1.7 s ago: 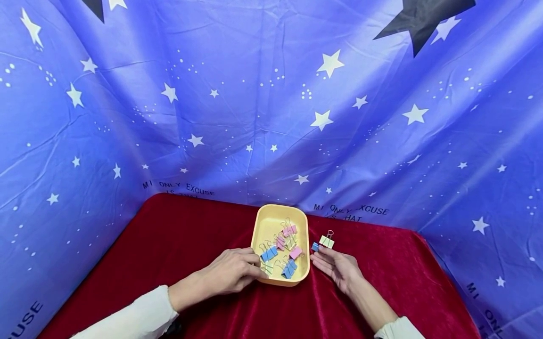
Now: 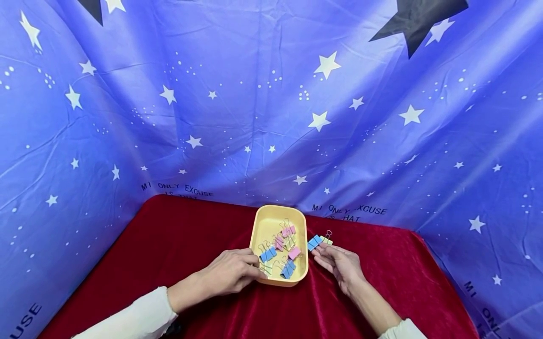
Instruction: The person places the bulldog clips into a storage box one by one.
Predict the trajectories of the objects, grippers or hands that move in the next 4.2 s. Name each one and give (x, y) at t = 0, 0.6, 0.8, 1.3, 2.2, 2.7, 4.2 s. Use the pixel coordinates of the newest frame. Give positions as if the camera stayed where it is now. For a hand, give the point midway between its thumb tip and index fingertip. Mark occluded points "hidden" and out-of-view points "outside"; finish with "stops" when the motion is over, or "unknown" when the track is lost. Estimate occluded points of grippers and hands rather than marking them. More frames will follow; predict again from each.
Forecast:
blue bulldog clip: (315, 243) (318, 237) (318, 234) (311, 226) (299, 225) (293, 223) (272, 220)
right hand: (330, 248) (335, 241) (336, 238) (329, 231) (316, 229) (310, 228) (288, 223)

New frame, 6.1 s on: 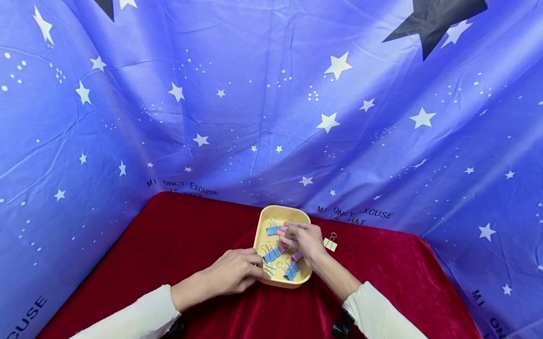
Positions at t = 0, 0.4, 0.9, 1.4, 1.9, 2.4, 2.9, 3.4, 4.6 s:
right hand: (293, 227) (296, 227) (303, 228) (314, 228) (324, 227) (329, 227) (334, 227) (340, 226) (352, 235)

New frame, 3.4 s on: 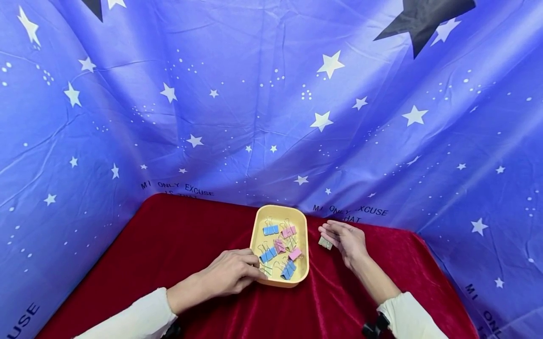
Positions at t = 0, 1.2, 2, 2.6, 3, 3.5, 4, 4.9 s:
right hand: (335, 224) (347, 233) (345, 235) (341, 234) (339, 232) (336, 233) (333, 234) (333, 236)

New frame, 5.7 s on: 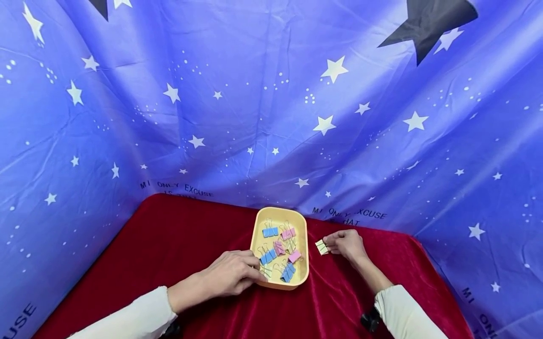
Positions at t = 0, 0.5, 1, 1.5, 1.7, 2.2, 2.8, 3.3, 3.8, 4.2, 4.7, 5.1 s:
pale yellow bulldog clip: (322, 247) (321, 247) (321, 247) (321, 247) (321, 248) (319, 243) (317, 228) (312, 222) (302, 221) (296, 221) (287, 222) (283, 223)
right hand: (333, 241) (334, 242) (334, 242) (334, 244) (334, 244) (334, 240) (332, 227) (327, 220) (319, 219) (314, 218) (303, 220) (298, 222)

